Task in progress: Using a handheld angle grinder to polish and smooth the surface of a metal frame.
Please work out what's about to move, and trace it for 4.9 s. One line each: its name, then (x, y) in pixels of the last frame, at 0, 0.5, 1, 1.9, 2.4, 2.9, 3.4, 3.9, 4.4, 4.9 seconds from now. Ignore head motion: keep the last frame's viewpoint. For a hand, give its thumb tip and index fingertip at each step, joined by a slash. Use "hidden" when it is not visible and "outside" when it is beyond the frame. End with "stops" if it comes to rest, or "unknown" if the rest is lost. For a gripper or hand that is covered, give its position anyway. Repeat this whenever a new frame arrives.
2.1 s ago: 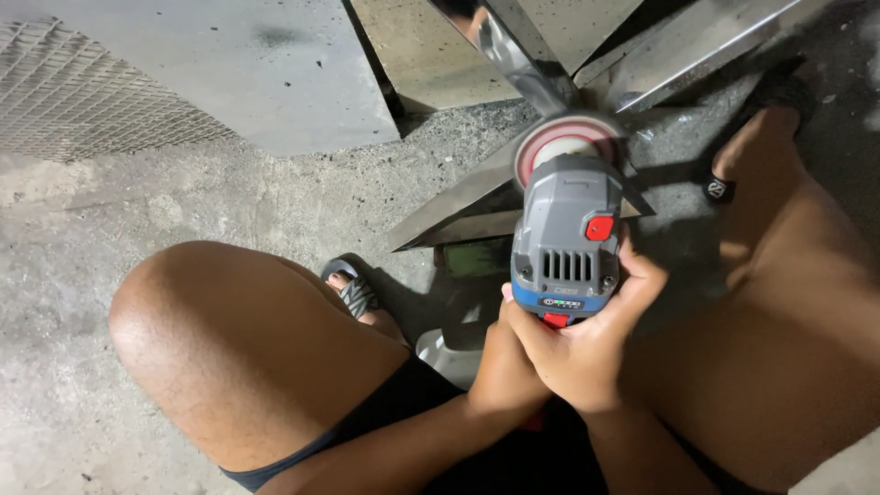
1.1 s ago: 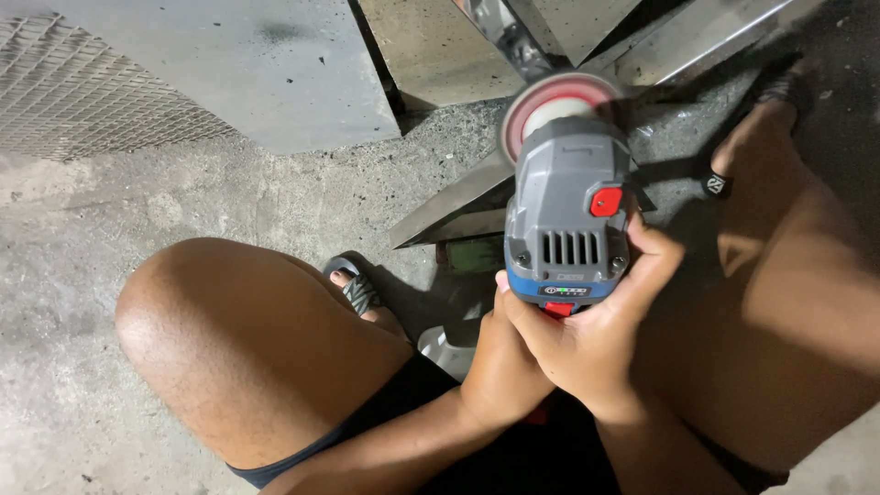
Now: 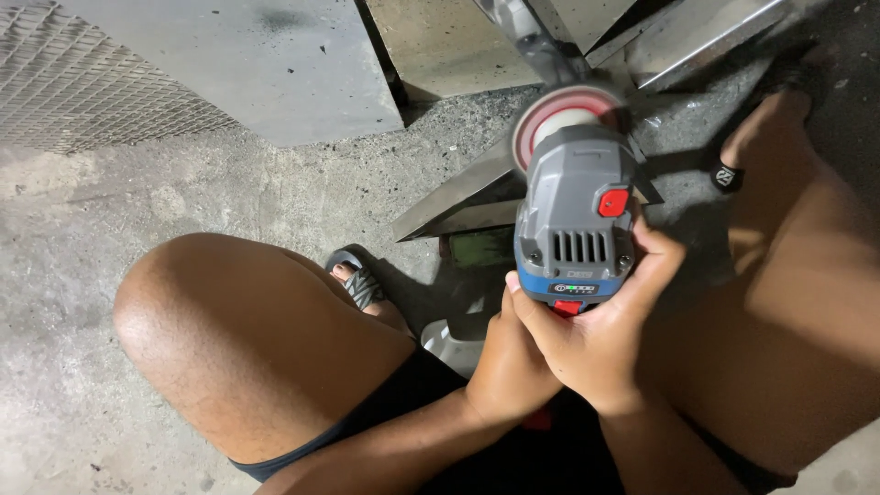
gray and blue angle grinder: (576, 210) (575, 212) (572, 204) (575, 203) (577, 208) (584, 208) (580, 198) (586, 195) (594, 198) (599, 198)
right hand: (522, 288)/(624, 225) (520, 287)/(621, 223) (515, 282)/(621, 220) (518, 283)/(622, 219) (522, 286)/(622, 221) (526, 284)/(631, 222) (522, 280)/(629, 215) (525, 278)/(636, 213) (534, 275)/(640, 216) (539, 275)/(648, 217)

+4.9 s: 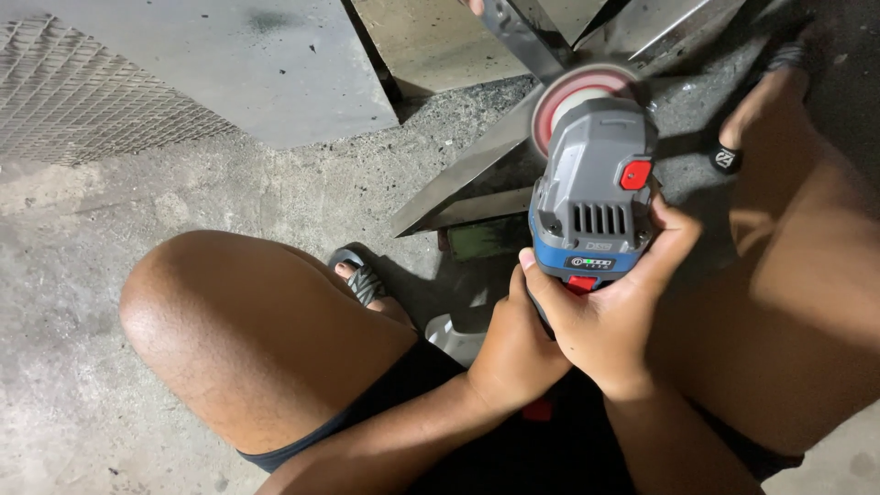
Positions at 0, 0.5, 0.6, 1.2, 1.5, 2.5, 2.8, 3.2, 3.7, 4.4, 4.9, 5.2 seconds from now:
gray and blue angle grinder: (595, 184) (582, 177) (581, 174) (570, 179) (568, 183) (558, 178) (583, 204) (577, 201) (579, 193) (571, 187) stops
left hand: (585, 332)/(542, 259) (578, 324)/(544, 250) (578, 323)/(545, 249) (579, 324)/(545, 253) (579, 326)/(550, 261) (583, 330)/(565, 267) (580, 340)/(546, 276) (589, 350)/(548, 269) (597, 348)/(545, 263) (595, 344)/(545, 258) (591, 339)/(541, 252) (590, 335)/(540, 254)
right hand: (537, 262)/(644, 199) (525, 258)/(631, 191) (522, 258)/(629, 190) (516, 263)/(619, 190) (518, 268)/(615, 197) (516, 262)/(616, 178) (535, 296)/(638, 201) (562, 280)/(577, 196) (573, 263)/(581, 199) (570, 258)/(572, 189) (571, 257)/(586, 183) (578, 253)/(588, 184)

